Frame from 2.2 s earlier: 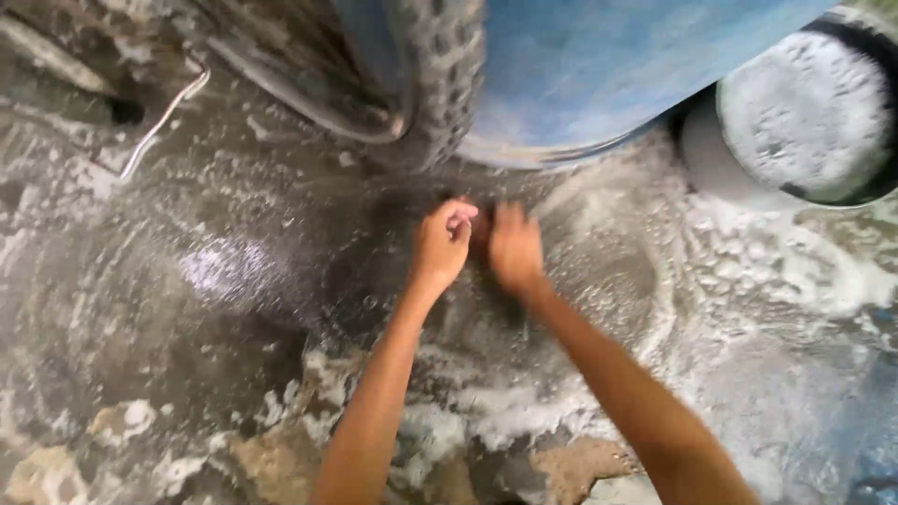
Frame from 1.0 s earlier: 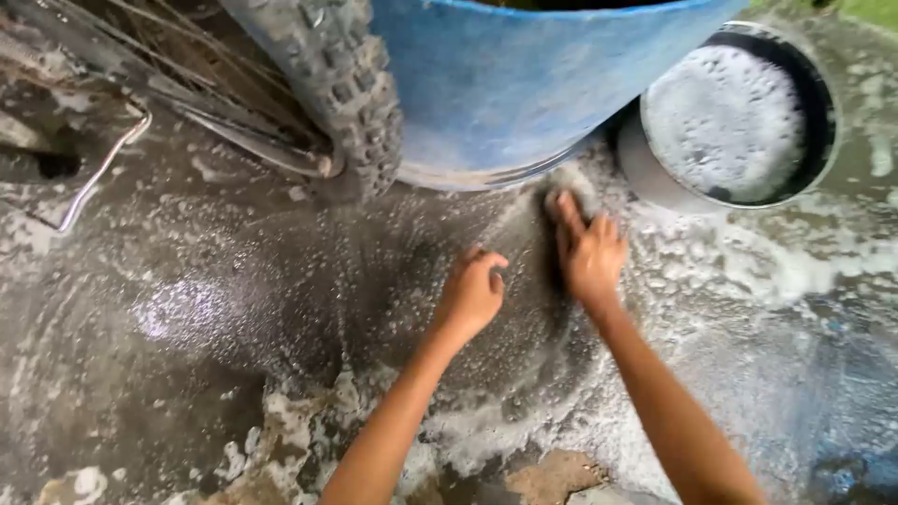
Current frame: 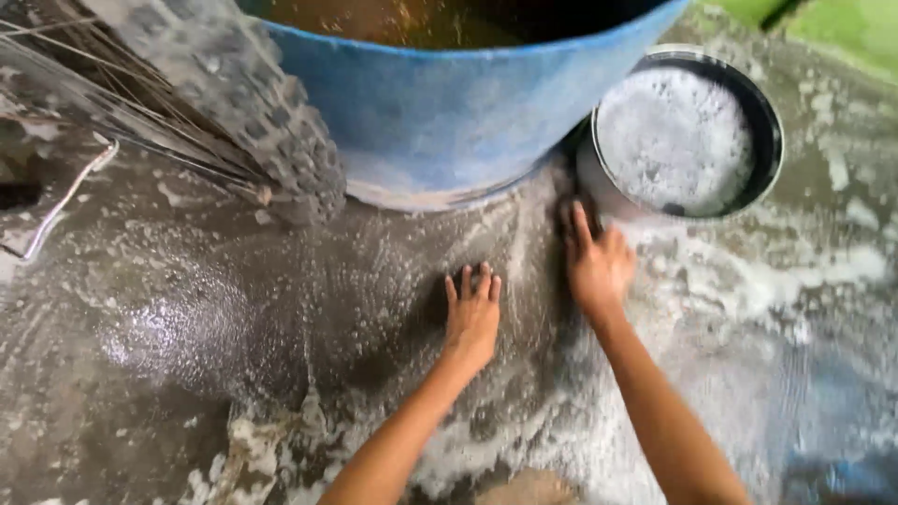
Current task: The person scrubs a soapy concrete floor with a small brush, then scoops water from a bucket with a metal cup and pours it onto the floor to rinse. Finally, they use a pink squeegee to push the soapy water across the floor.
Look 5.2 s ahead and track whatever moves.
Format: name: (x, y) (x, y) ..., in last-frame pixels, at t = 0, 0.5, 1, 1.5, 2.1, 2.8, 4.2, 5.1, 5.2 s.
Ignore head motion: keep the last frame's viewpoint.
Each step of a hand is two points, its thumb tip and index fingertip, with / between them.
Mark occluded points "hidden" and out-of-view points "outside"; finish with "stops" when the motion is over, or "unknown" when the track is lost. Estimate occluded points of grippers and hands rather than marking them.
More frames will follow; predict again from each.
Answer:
small brown scrub brush: (578, 231) (583, 273) (530, 351) (450, 500) (431, 473) (393, 251) (279, 255) (318, 310) (322, 317)
left hand: (476, 330)/(494, 278) (461, 323)/(465, 296) (365, 379)/(375, 351) (295, 499)/(302, 458) outside/(264, 466) (205, 415)/(214, 384) (232, 354)/(212, 326) (153, 324)/(137, 316) (139, 320)/(127, 308)
right hand: (571, 242)/(578, 210) (568, 273)/(564, 247) (535, 345)/(552, 338) (463, 490)/(423, 493) (421, 443)/(398, 429) (414, 250)/(410, 234) (303, 258)/(285, 228) (235, 315)/(238, 298) (261, 334)/(262, 315)

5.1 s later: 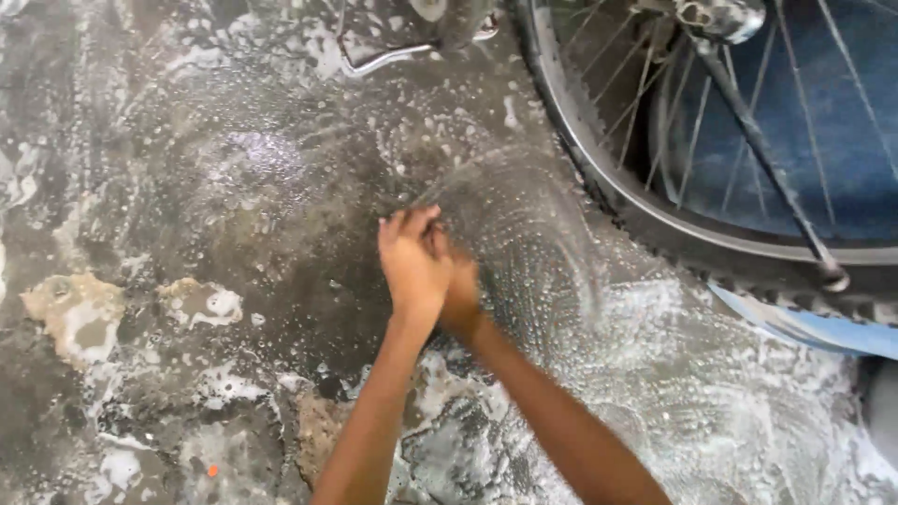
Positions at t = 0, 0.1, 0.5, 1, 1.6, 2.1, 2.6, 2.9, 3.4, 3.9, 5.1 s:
small brown scrub brush: (597, 333) (598, 342) (604, 382) (759, 383) outside outside outside hidden hidden hidden hidden
left hand: (447, 230)/(443, 214) (446, 221)/(451, 206) (513, 280)/(520, 269) (586, 372)/(595, 354) (672, 476)/(676, 458) (621, 450)/(615, 414) unknown
right hand: (446, 245)/(459, 233) (452, 276)/(466, 262) (604, 379)/(611, 353) (729, 376)/(762, 353) outside/(864, 501) outside/(729, 441) outside unknown

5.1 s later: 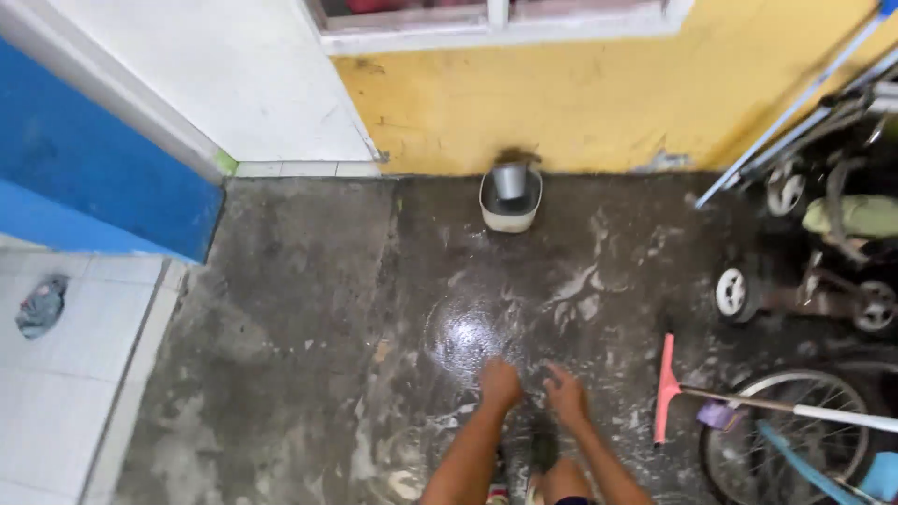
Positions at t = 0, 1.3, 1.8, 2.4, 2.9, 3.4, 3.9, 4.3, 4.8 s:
gray water dipper cup with handle: (511, 181) (511, 181) (513, 188) (515, 193) (511, 193) (577, 180) (656, 215) (649, 202) (624, 195)
left hand: (512, 389)/(506, 378) (520, 222)/(520, 226) (525, 218)/(527, 217) (527, 219)/(524, 223) (520, 216)/(518, 220) (536, 211)/(537, 201) (544, 216)/(545, 195) stops
right hand: (544, 385)/(547, 369) (526, 214)/(528, 220) (516, 169)/(520, 149) (526, 179)/(526, 177) (521, 202)/(525, 195) (578, 189)/(581, 194) (641, 221)/(657, 218) (630, 212)/(642, 205) (621, 203)/(619, 205)

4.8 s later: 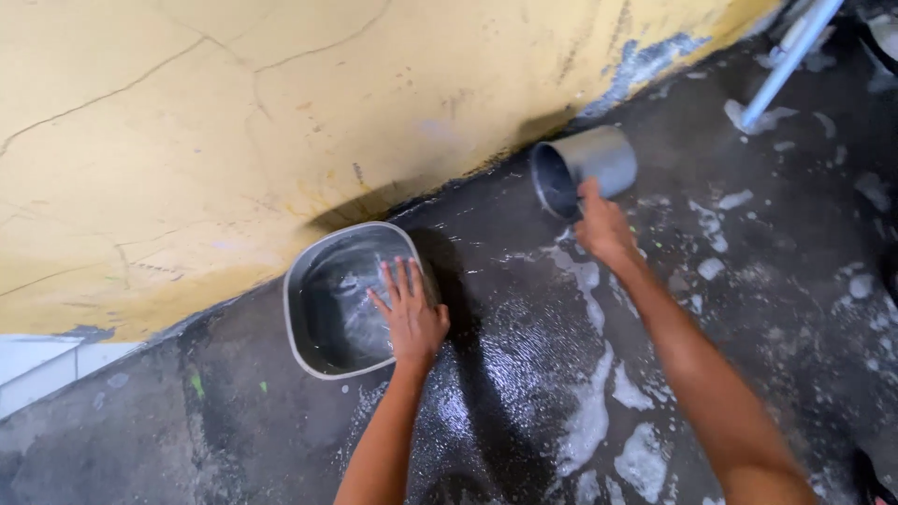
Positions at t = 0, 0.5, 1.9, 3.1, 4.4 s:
gray water dipper cup with handle: (582, 170) (553, 181) (491, 263) (348, 265) (378, 303)
left hand: (440, 312)/(413, 262) (440, 316)/(412, 266) (436, 318)/(409, 270) (371, 316)/(373, 327) (335, 302)/(335, 271)
right hand: (585, 196)/(583, 197) (564, 204)/(562, 212) (522, 302)/(511, 314) (341, 317)/(364, 313) (374, 367)/(390, 367)

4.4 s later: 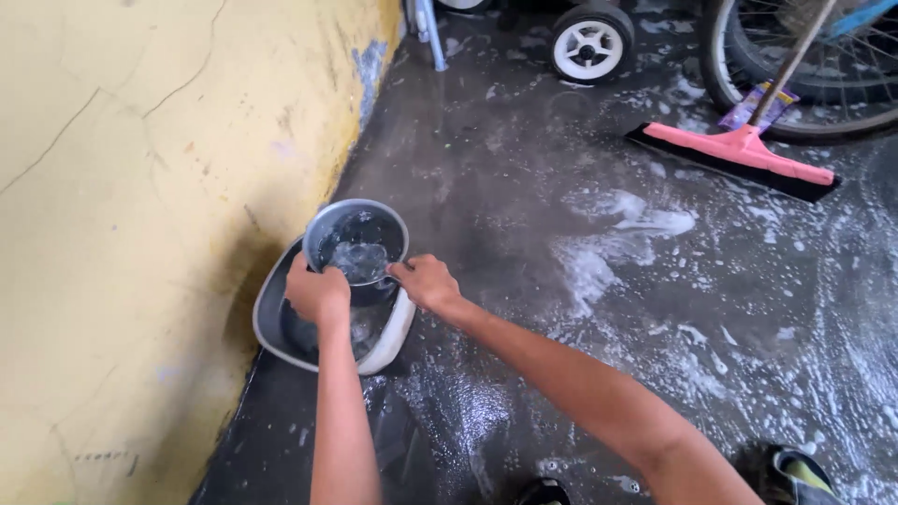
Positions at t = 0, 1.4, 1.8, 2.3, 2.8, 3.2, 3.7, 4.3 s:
gray water dipper cup with handle: (356, 250) (680, 287) (691, 290) (864, 337) (873, 339) (894, 388) outside outside
left hand: (326, 270)/(305, 255) (657, 255)/(660, 253) (683, 235)/(680, 237) (852, 277)/(845, 280) (880, 292)/(873, 293) outside outside outside/(875, 284)
right hand: (396, 267)/(405, 276) (683, 314)/(662, 328) (706, 297)/(689, 317) (886, 347)/(858, 364) (873, 370)/(870, 374) (886, 400)/(889, 411) outside outside

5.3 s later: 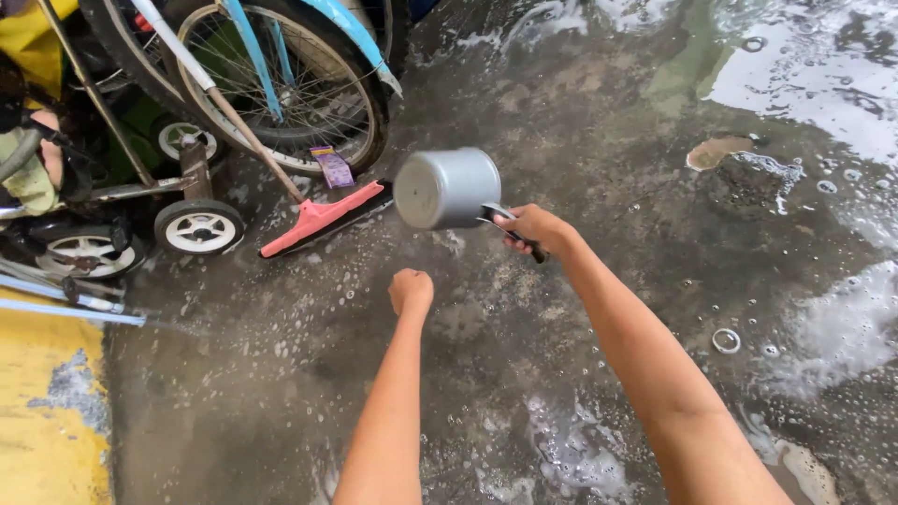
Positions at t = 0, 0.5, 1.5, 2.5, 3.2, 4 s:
gray water dipper cup with handle: (446, 189) (307, 270) outside outside outside (296, 461)
left hand: (416, 278)/(421, 281) (364, 329)/(365, 331) outside outside outside/(196, 504) (263, 470)/(266, 447)
right hand: (494, 221)/(493, 226) (344, 302)/(376, 277) outside outside outside (309, 490)/outside

